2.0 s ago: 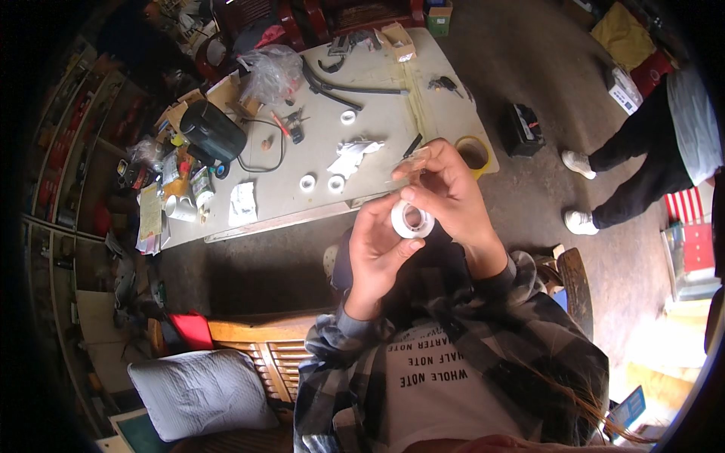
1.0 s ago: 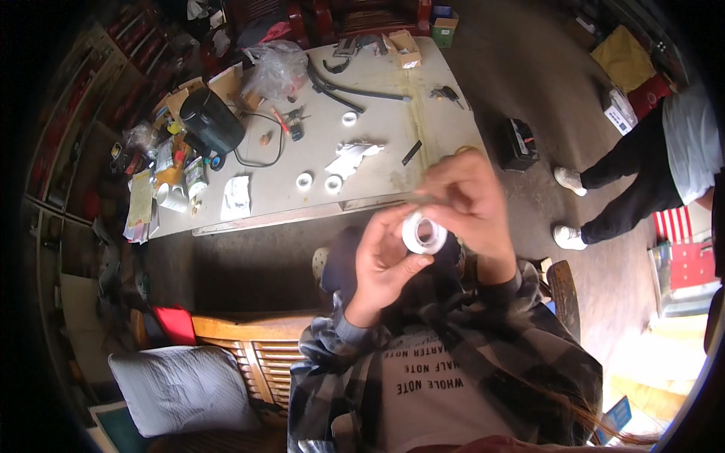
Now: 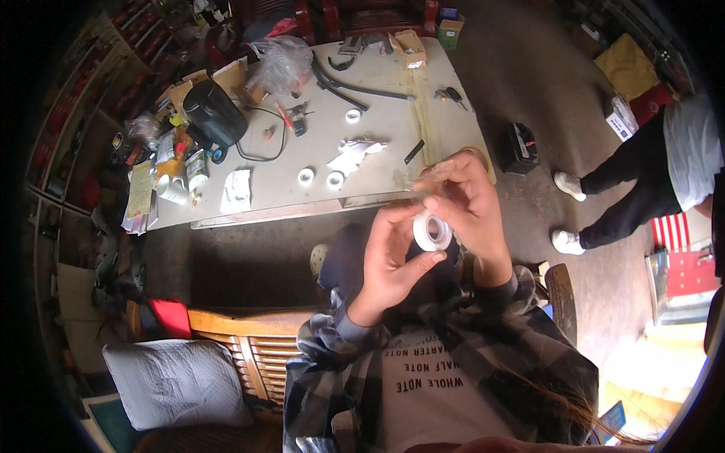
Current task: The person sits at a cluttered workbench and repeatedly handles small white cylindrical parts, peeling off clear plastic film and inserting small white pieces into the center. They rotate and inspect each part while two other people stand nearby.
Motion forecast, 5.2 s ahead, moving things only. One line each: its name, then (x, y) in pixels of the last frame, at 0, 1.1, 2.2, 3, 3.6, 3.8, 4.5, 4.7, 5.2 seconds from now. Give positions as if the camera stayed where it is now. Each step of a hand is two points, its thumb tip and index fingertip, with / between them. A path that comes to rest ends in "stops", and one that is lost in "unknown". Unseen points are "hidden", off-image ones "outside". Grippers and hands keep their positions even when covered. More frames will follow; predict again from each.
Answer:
white plastic ring: (432, 231) (335, 208) (403, 182) (409, 191) (399, 192) (401, 192) (396, 192) (393, 195) (397, 201)
strip of clear adhesive tape: (425, 186) hidden (455, 136) (442, 144) (444, 142) (433, 150) (432, 158) (446, 152) (404, 174)
left hand: (440, 256)/(419, 207) (342, 221)/(326, 200) (415, 204)/(392, 158) (419, 213)/(398, 166) (406, 210)/(396, 172) (408, 208)/(396, 171) (407, 211)/(386, 175) (406, 210)/(385, 178) (405, 213)/(388, 187)
right hand: (434, 204)/(452, 176) (332, 135)/(350, 127) (460, 139)/(467, 136) (433, 160)/(449, 148) (438, 161)/(453, 144) (432, 170)/(445, 150) (428, 174)/(438, 152) (439, 165)/(449, 149) (404, 191)/(415, 172)

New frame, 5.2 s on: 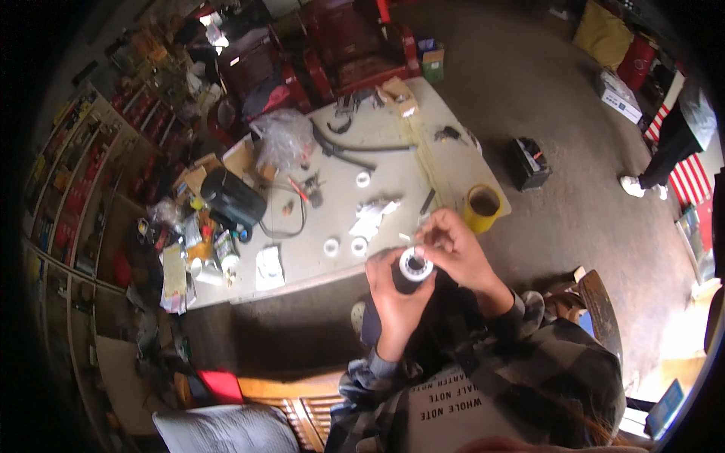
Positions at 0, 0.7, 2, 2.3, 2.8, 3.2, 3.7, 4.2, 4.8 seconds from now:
white plastic ring: (416, 264) (418, 276) (422, 283) (417, 285) (406, 286) (402, 287) (409, 289) stops
strip of clear adhesive tape: (417, 238) (411, 241) (419, 246) (414, 253) (405, 252) (399, 255) (402, 256) (411, 256) (411, 253)
left hand: (425, 273)/(404, 254) (433, 283)/(412, 259) (439, 294)/(411, 263) (434, 294)/(409, 265) (424, 298)/(397, 269) (422, 298)/(393, 271) (428, 300)/(400, 270) (433, 300)/(409, 272) (430, 302)/(401, 273)
right hand: (420, 254)/(426, 234) (421, 259)/(421, 238) (425, 263)/(426, 244) (419, 265)/(422, 248) (412, 269)/(410, 249) (415, 272)/(409, 247) (415, 271)/(411, 250) (422, 271)/(417, 250) (421, 259)/(423, 249)

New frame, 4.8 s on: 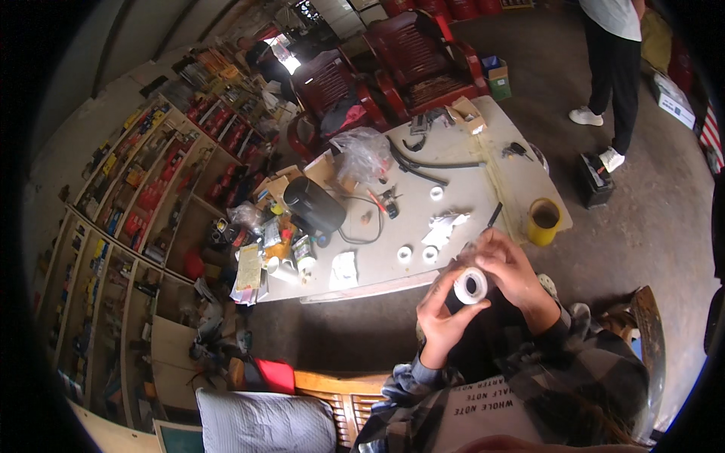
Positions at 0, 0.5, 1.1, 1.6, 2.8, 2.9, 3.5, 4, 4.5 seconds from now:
white plastic ring: (471, 285) (448, 262) (469, 256) (470, 257) (482, 261) (481, 264) (479, 268) (477, 265) (479, 247)
strip of clear adhesive tape: (471, 253) (502, 238) (522, 229) (510, 232) hidden hidden hidden hidden (533, 236)
left hand: (485, 299)/(461, 270) (470, 277)/(435, 244) (485, 276)/(458, 235) (483, 277)/(461, 236) (493, 273)/(482, 243) (490, 277)/(479, 248) (492, 274)/(480, 246) (488, 273)/(475, 244) (492, 266)/(469, 223)
right hand: (479, 258)/(482, 250) (517, 234)/(518, 231) (515, 241)/(521, 230) (510, 247)/(502, 231) (481, 262)/(488, 247) (478, 266)/(482, 251) (477, 259)/(483, 250) (474, 254)/(474, 246) (554, 219)/(539, 211)

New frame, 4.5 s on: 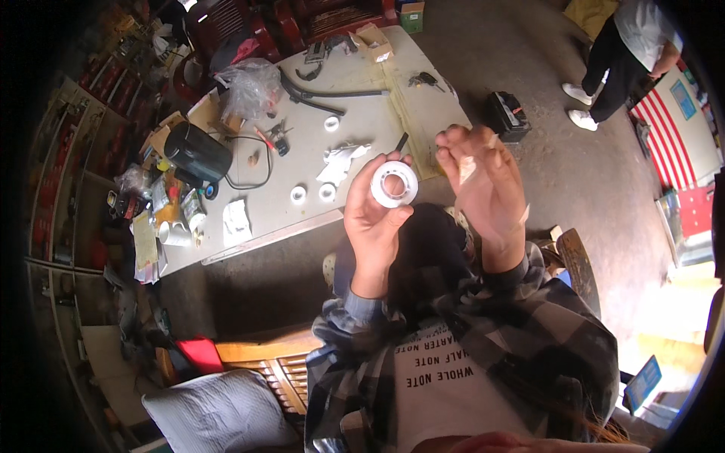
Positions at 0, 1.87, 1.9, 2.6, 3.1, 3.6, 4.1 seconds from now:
white plastic ring: (394, 185) (396, 184) (398, 184) (405, 196) (373, 194) (340, 203) (365, 201)
strip of clear adhesive tape: (468, 173) (431, 175) (429, 171) (425, 177) (416, 170) (404, 181) (389, 194)
left hand: (413, 208)/(379, 155) (422, 200)/(386, 166) (423, 201)/(388, 166) (417, 205)/(397, 179) (398, 196)/(364, 174) (351, 231)/(326, 173) (387, 223)/(347, 177)
right hand: (497, 154)/(476, 143) (421, 168)/(437, 160) (420, 170)/(436, 162) (412, 189)/(423, 175) (422, 180)/(433, 165) (622, 84)/(630, 75) (391, 186)/(401, 167)

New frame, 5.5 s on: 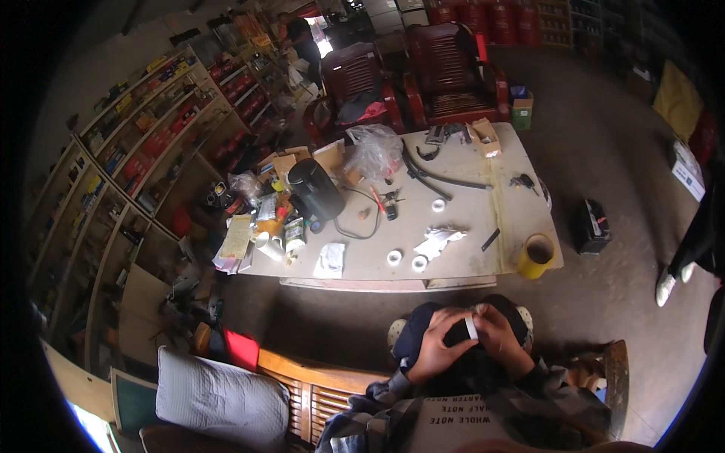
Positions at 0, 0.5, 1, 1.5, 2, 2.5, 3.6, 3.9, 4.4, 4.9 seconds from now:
white plastic ring: (471, 328) (479, 352) (481, 359) (430, 330) (436, 335) (449, 330) stops
strip of clear adhesive tape: (481, 314) (481, 316) (479, 319) (478, 322) (470, 337) (462, 311) (480, 323) (480, 329) (486, 330) (475, 338)
left hand: (472, 340)/(470, 314) (480, 366)/(476, 343) (484, 372)/(477, 347) (442, 345)/(425, 317) (446, 355)/(425, 312) (455, 347)/(437, 308) (448, 351)/(439, 308) (456, 356)/(438, 312) stops
right hand: (476, 318)/(478, 316) (484, 348)/(468, 347) (483, 363)/(482, 353) (487, 331)/(484, 320) (471, 333)/(483, 322) (458, 319)/(471, 309) (476, 323)/(491, 316) (474, 329)/(491, 322) (474, 338)/(490, 330) (466, 339)/(485, 333)

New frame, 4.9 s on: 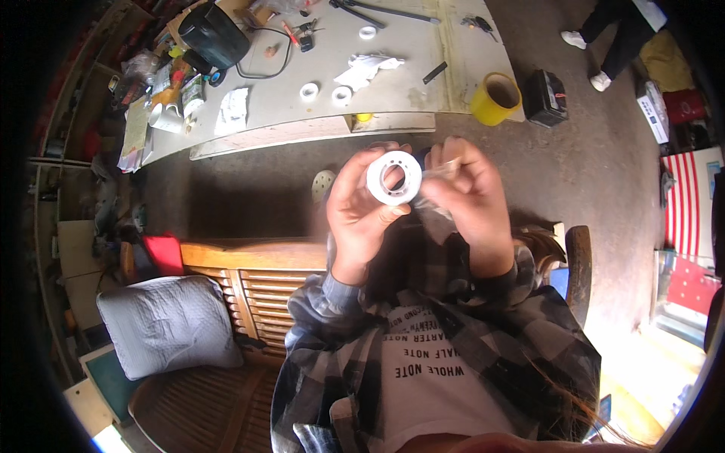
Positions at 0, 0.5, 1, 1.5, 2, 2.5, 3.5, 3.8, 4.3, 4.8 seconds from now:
white plastic ring: (394, 178) (386, 177) (393, 180) (403, 188) (410, 191) (409, 177) stops
strip of clear adhesive tape: (436, 187) (422, 185) (443, 189) (443, 185) (452, 163) (469, 145) (457, 152) (430, 151) (452, 152) (454, 152)
left hand: (411, 213)/(374, 147) (406, 211)/(369, 150) (365, 201)/(399, 149) (391, 213)/(401, 151) (410, 224)/(404, 155) (425, 211)/(404, 151) (406, 194)/(388, 153) (408, 200)/(384, 154) (424, 210)/(393, 159) (422, 212)/(390, 151)
right hand: (422, 187)/(450, 179) (408, 192)/(434, 184) (441, 197)/(466, 174) (444, 177)/(464, 171) (446, 165)/(473, 159) (468, 143)/(482, 141) (456, 151)/(464, 141) (417, 160)/(437, 158) (441, 154)/(465, 150) (431, 154)/(455, 144)

